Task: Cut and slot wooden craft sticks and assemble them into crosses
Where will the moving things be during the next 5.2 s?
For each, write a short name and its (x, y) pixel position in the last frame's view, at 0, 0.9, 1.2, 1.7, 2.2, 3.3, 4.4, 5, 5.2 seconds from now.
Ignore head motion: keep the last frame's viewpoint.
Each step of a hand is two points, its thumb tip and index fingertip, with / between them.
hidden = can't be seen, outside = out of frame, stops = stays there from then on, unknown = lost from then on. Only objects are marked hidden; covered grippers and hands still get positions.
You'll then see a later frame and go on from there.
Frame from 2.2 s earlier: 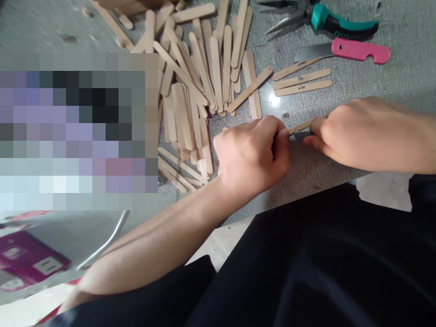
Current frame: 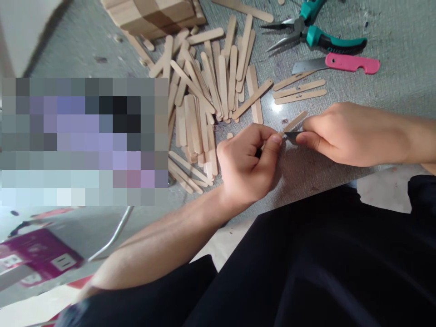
notched wooden craft stick: (285, 130) (288, 134) (288, 132) (286, 131) (288, 130) (289, 124) (285, 122) (290, 132) (287, 139)
blue utility knife: (293, 136) (298, 138) (298, 135) (296, 135) (298, 134) hidden (337, 131) stops
teal-handled needle-nose pliers: (307, 31) (307, 31) (307, 31) (307, 31) (307, 31) (307, 31) (314, 17) outside outside
left hand: (273, 136)/(276, 149) (278, 142)/(277, 150) (278, 141)/(277, 149) (277, 141)/(276, 151) (278, 138)/(277, 150) (276, 129)/(281, 138) (276, 127)/(281, 134) (283, 135)/(282, 142) (287, 143)/(282, 149)
right hand: (294, 136)/(320, 151) (297, 144)/(322, 137) (295, 142)/(319, 135) (298, 139)/(317, 134) (296, 138)/(316, 133) unknown

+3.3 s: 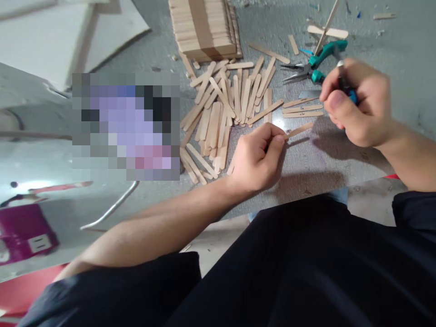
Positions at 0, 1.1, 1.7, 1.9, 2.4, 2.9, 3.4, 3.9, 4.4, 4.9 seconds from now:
notched wooden craft stick: (290, 134) (288, 132) (290, 139) (288, 143) (296, 167) (294, 168) (294, 168) (294, 166) (286, 160) (290, 150)
teal-handled needle-nose pliers: (313, 69) (315, 65) (330, 57) (346, 47) (334, 121) (335, 122) (338, 122) (339, 121) (342, 114) (346, 110)
left hand: (279, 137)/(282, 145) (280, 135)/(283, 141) (285, 141)/(284, 146) (288, 147)/(283, 151) (297, 168)/(286, 172) (303, 170)/(284, 173) (303, 171)/(285, 173) (298, 166)/(285, 168) (294, 159)/(289, 165) (296, 152)/(287, 161)

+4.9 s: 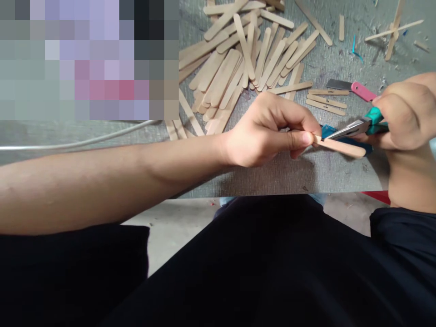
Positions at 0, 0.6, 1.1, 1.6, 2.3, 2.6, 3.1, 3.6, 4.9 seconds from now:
notched wooden craft stick: (322, 142) (317, 138) (318, 140) (317, 139) (316, 137) (317, 149) (317, 152) (320, 155) (321, 150)
teal-handled needle-nose pliers: (368, 123) (360, 112) (359, 118) (362, 117) (366, 113) (357, 124) (356, 130) (355, 129) (361, 126)
left hand: (329, 146)/(311, 153) (310, 139)/(308, 145) (318, 143)/(307, 146) (320, 142)/(306, 145) (311, 138)/(306, 146) (319, 152)/(304, 153) (313, 153)/(301, 158) (322, 158)/(306, 160) (333, 169)/(312, 159)
right hand: (364, 140)/(369, 99) (350, 126)/(360, 93) (353, 127)/(360, 94) (359, 122)/(365, 93) (360, 122)/(364, 88) (351, 132)/(354, 99) (369, 134)/(356, 103) (343, 134)/(352, 106) (336, 158)/(353, 105)

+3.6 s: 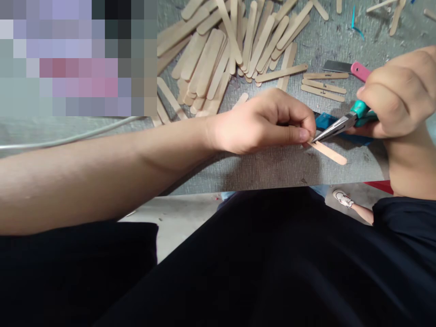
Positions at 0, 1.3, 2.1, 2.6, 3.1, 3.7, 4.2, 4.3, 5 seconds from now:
notched wooden craft stick: (316, 144) (316, 140) (317, 117) (316, 121) (311, 106) (313, 103) (310, 98) (309, 91) (307, 94)
teal-handled needle-nose pliers: (355, 116) (361, 113) (368, 101) (370, 86) (418, 26) (415, 37) (404, 73) (414, 63) (414, 63)
left hand: (319, 148)/(301, 151) (329, 160)/(307, 150) (327, 123)/(307, 130) (313, 121)/(310, 127) (311, 107)/(302, 112) (309, 112)/(304, 110) (307, 107)/(301, 106) (306, 104)/(297, 101) (305, 107)/(295, 104)
right hand: (343, 122)/(352, 90) (336, 148)/(354, 90) (335, 113)/(369, 83) (341, 106)/(369, 75) (391, 43)/(420, 18) (390, 46)/(408, 36) (398, 53)/(411, 57) (356, 92)/(374, 89) (349, 83)/(356, 74)

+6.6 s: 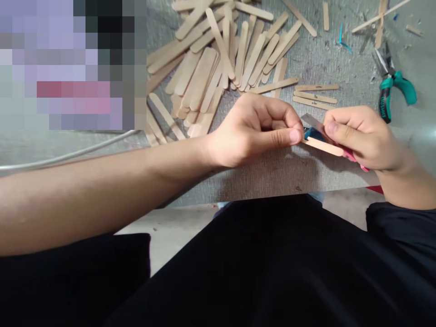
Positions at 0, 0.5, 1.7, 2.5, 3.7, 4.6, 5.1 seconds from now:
notched wooden craft stick: (307, 141) (307, 113) (285, 90) (312, 146) (308, 131) (301, 113) (302, 114)
pink-handled small knife: (332, 139) (342, 115) (322, 152) (343, 146) (341, 127) (323, 149) (325, 151)
left hand: (327, 141)/(295, 143) (313, 128)/(295, 122) (282, 96)/(279, 108) (298, 151)/(307, 146) (302, 146)/(300, 144) (301, 126)/(289, 145) (301, 128)/(287, 147)
right hand: (313, 131)/(341, 150) (339, 97)/(341, 117) (315, 132)/(318, 139) (317, 156)/(320, 142) (305, 116)/(323, 132) (312, 128)/(304, 137) (304, 126)/(299, 135)

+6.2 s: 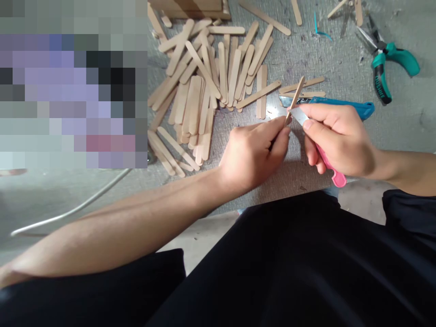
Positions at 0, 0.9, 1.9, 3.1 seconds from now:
pink-handled small knife: (318, 145) (310, 123) (298, 119) (295, 115)
left hand: (286, 130)/(286, 141) (285, 125)/(285, 137) (281, 126)/(291, 132) (284, 130)/(279, 149)
right hand: (294, 125)/(305, 143) (305, 120)/(303, 139) (308, 124)/(287, 114) (310, 128)/(294, 113)

